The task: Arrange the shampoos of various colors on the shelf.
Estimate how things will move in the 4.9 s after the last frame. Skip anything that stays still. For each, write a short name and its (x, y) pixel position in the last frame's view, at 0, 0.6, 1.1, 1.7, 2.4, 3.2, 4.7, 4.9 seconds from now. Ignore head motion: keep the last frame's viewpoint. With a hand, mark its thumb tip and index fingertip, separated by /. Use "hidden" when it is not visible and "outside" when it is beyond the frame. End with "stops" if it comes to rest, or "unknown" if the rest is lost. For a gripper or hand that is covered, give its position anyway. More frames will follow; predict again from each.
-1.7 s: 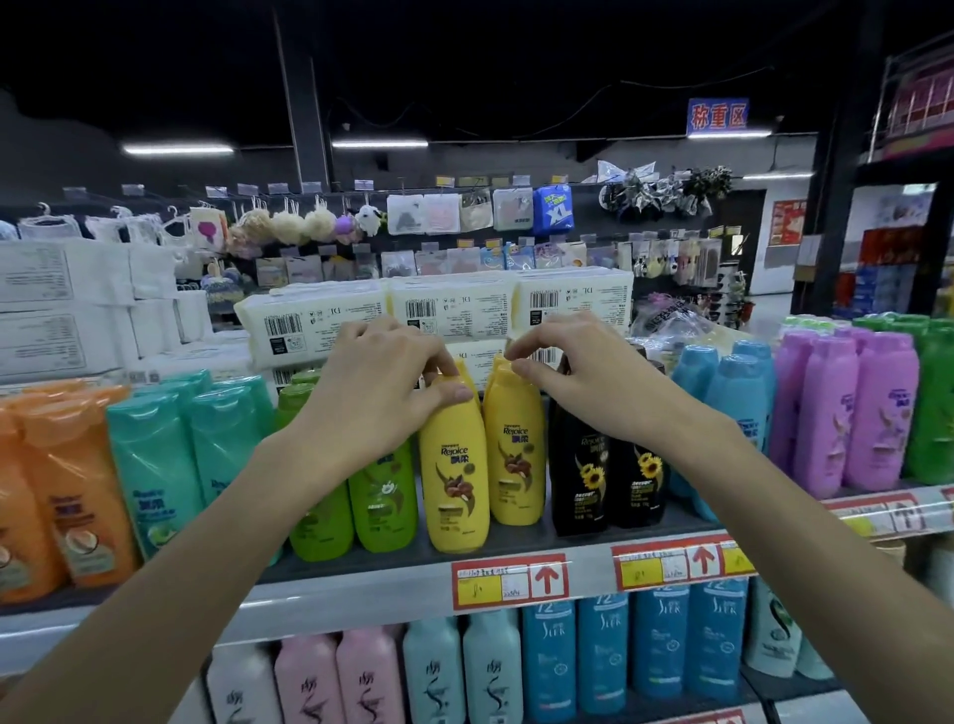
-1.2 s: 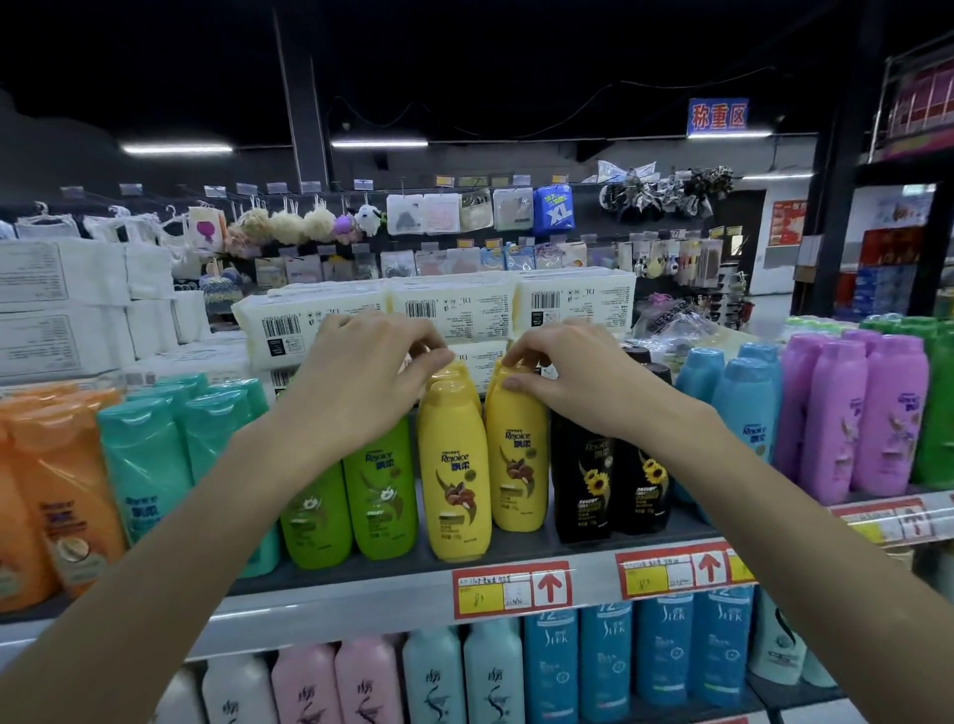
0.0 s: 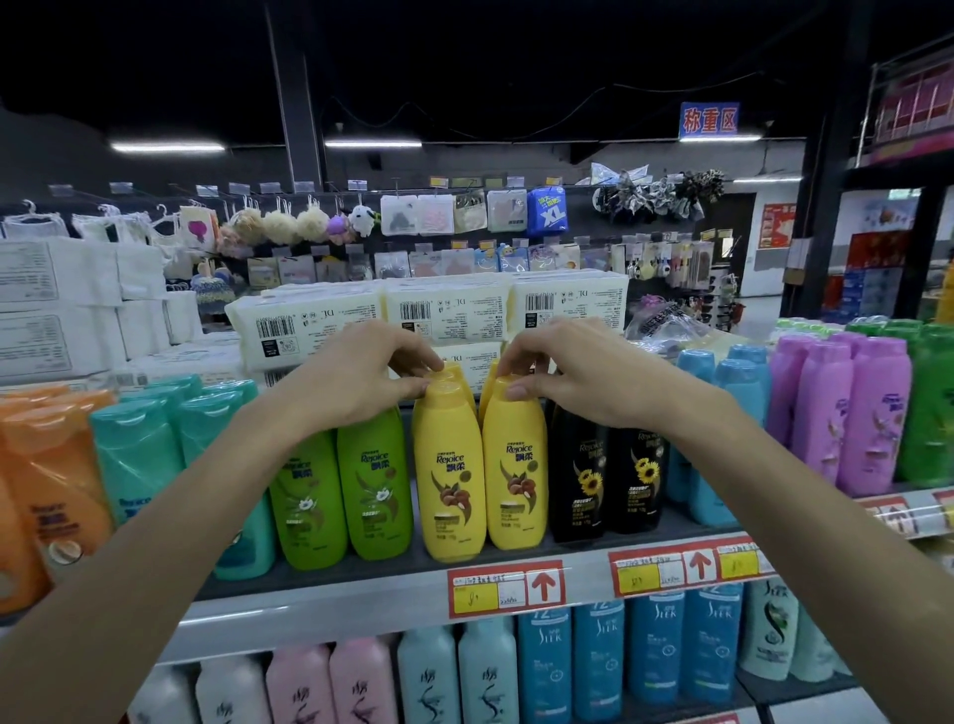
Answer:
yellow shampoo bottle: (492, 391) (492, 391) (499, 387) (494, 388) (494, 389) (496, 388) (512, 372) (512, 372)
left hand: (430, 383)/(444, 364) (430, 384)/(444, 368) (429, 383)/(444, 368) (432, 368)/(470, 366) (430, 373)/(464, 367) (423, 371)/(455, 344) (426, 381)/(466, 358) (434, 331)/(457, 294)
right hand: (499, 385)/(498, 369) (527, 342)/(512, 343) (516, 353)/(504, 351) (494, 369)/(484, 363) (494, 368)/(485, 362) (502, 368)/(491, 364) (526, 319)/(515, 319) (553, 300)/(541, 299)

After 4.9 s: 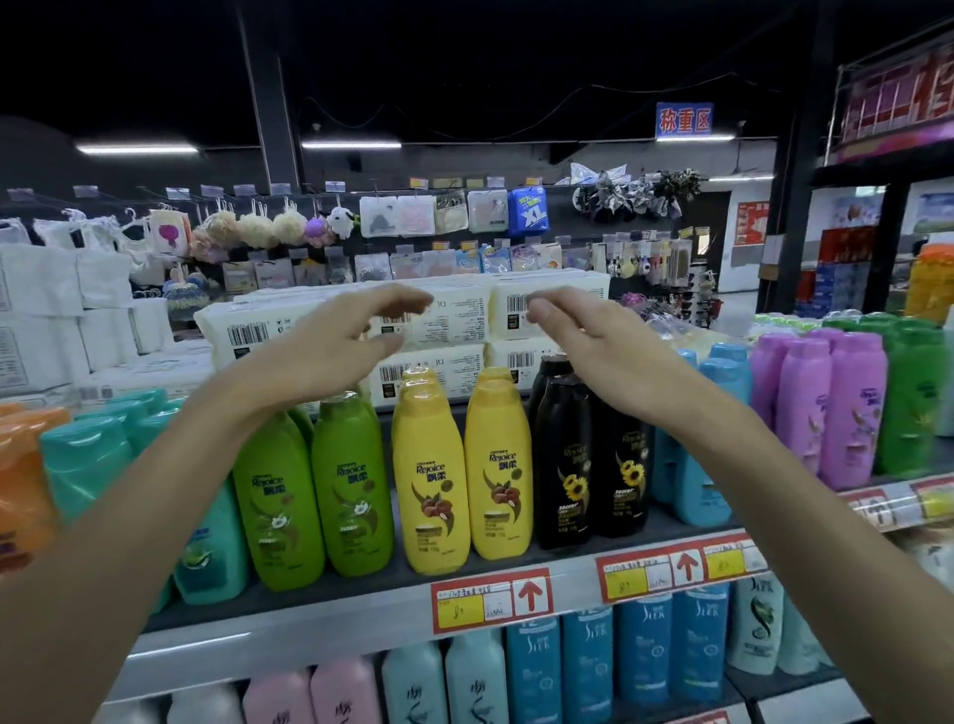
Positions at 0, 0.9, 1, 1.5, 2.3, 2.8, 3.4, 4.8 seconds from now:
left hand: (411, 336)/(434, 297) (611, 381)/(584, 338) (613, 389)/(579, 343) (578, 381)/(561, 337) (603, 407)/(588, 377) (602, 394)/(590, 372) (606, 400)/(593, 372) (576, 375)/(564, 362)
right hand: (533, 302)/(521, 301) (876, 356)/(745, 374) (869, 365)/(746, 379) (773, 336)/(685, 335) (625, 391)/(611, 365) (621, 375)/(613, 365) (635, 382)/(621, 362) (605, 361)/(598, 358)

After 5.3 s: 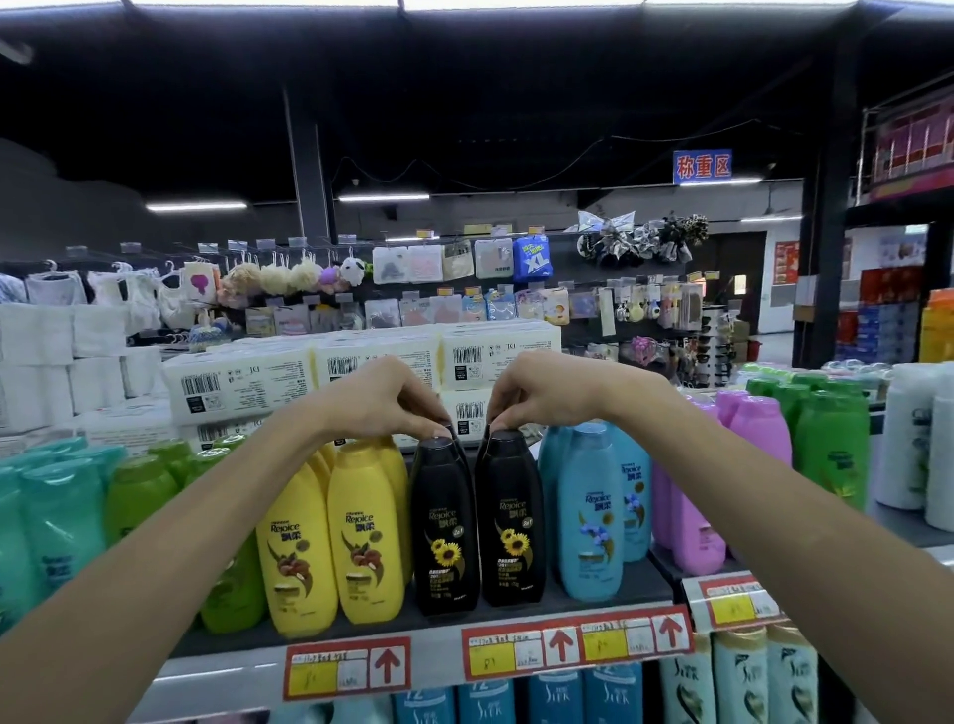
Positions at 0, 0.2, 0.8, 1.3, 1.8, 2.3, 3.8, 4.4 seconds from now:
left hand: (443, 434)/(451, 424) (445, 432)/(453, 423) (455, 384)/(454, 402) (550, 368)/(553, 357) (627, 430)/(601, 417) (610, 430)/(584, 415) (577, 384)/(576, 382) (563, 422)/(556, 410)
right hand: (490, 423)/(489, 419) (488, 414)/(490, 416) (522, 350)/(507, 363) (760, 370)/(643, 354) (634, 400)/(618, 382) (609, 416)/(599, 402) (618, 371)/(603, 355) (670, 342)/(638, 333)

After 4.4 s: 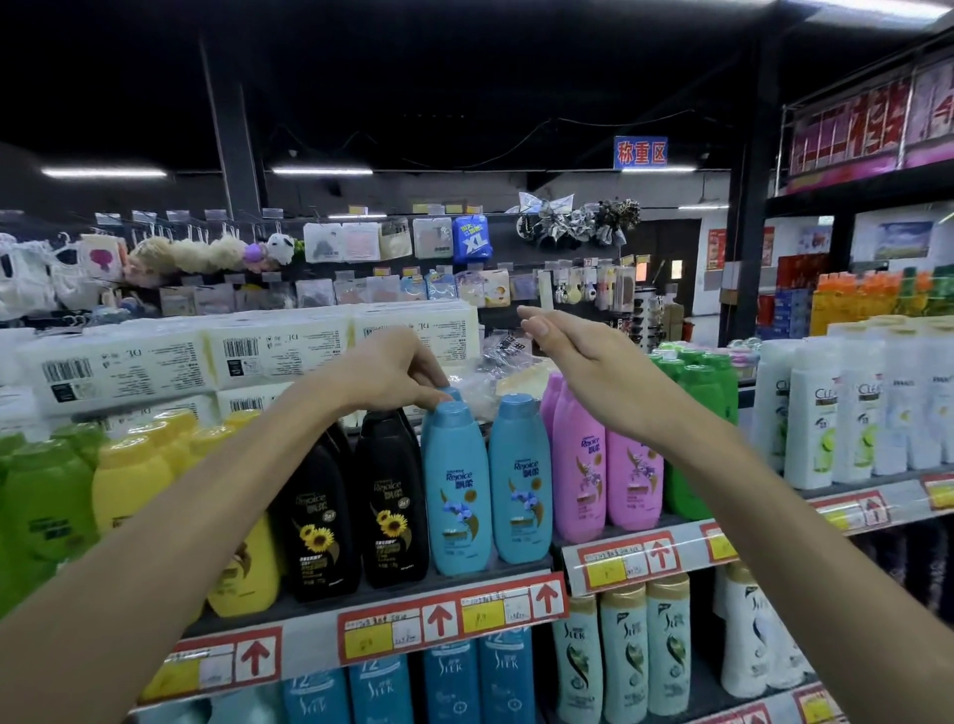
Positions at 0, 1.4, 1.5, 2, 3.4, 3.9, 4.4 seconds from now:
left hand: (448, 401)/(444, 389) (566, 315)/(534, 294) (573, 307)/(536, 286) (521, 368)/(502, 340) (609, 381)/(582, 376) (598, 388)/(589, 373) (577, 350)/(576, 347)
right hand: (535, 318)/(514, 310) (618, 306)/(580, 294) (626, 312)/(588, 299) (652, 334)/(611, 327) (631, 377)/(629, 369) (624, 381)/(622, 374) (627, 344)/(614, 345)

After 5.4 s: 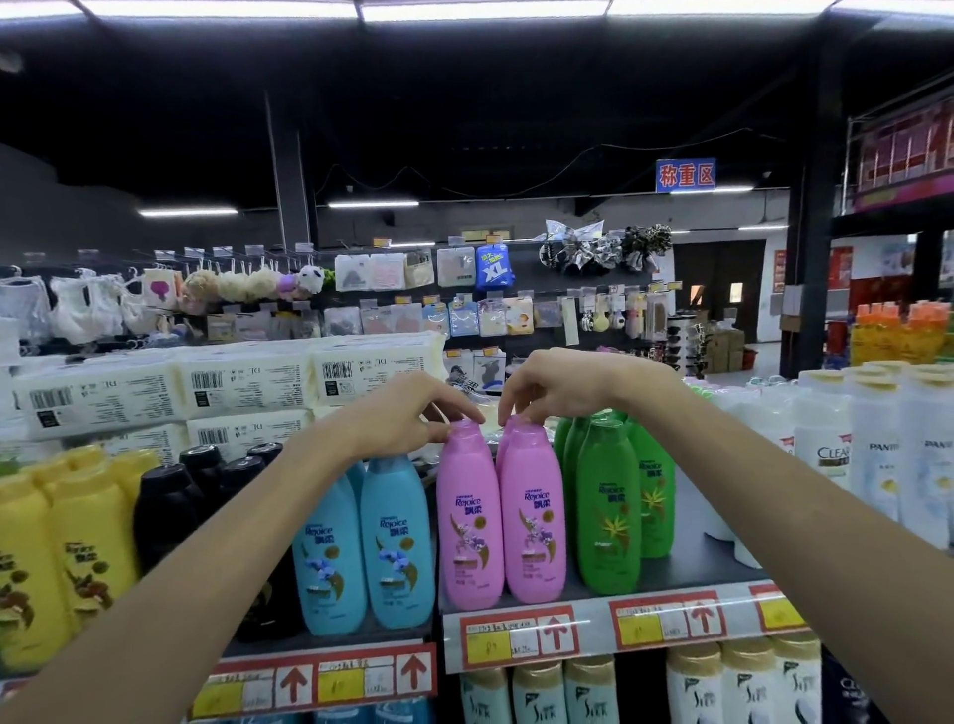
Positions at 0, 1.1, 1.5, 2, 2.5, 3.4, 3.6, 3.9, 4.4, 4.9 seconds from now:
dark green shampoo bottle: (650, 482) (650, 482) (650, 482) (650, 482) (650, 482) (656, 479) (661, 481) (668, 488) (668, 496) (663, 496)
left hand: (460, 430)/(487, 418) (462, 347)/(482, 347) (605, 393)/(586, 356) (581, 447)/(559, 397) (595, 440)/(568, 392) (643, 430)/(614, 411) (644, 429)/(614, 410) (643, 428)/(610, 406) (642, 427)/(610, 403) (636, 389)/(610, 389)
right hand: (514, 419)/(500, 422) (689, 348)/(617, 342) (772, 406)/(704, 384) (776, 429)/(722, 402) (736, 399)/(712, 370) (637, 420)/(632, 408) (648, 421)/(641, 412) (658, 422)/(648, 413) (654, 421)/(646, 415) (645, 360)/(635, 360)

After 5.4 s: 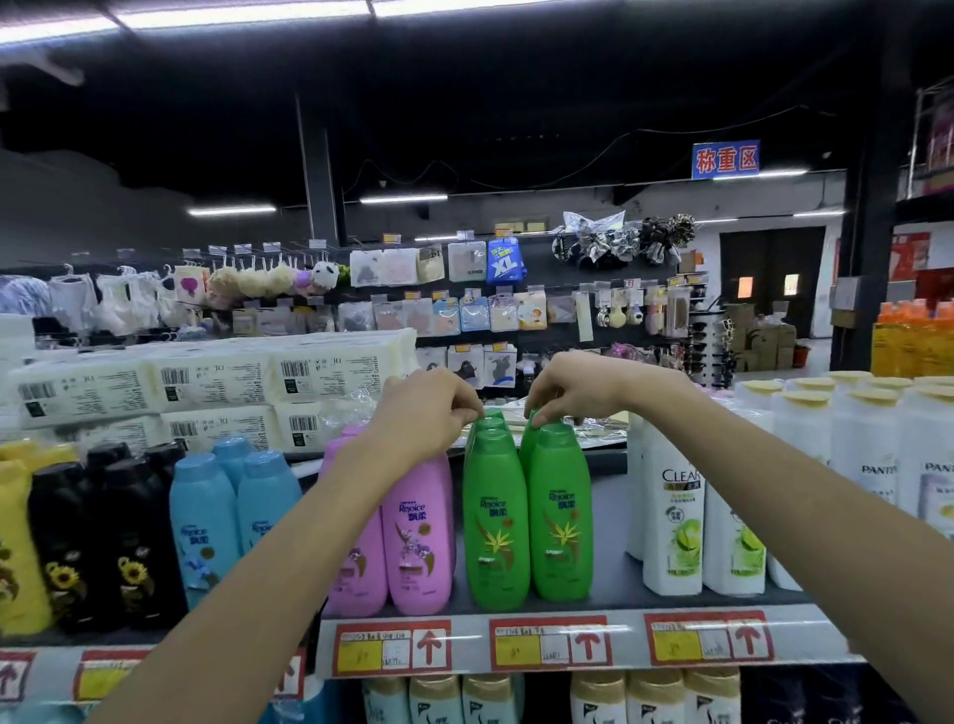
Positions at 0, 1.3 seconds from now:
left hand: (476, 408)/(485, 411) (483, 379)/(478, 399)

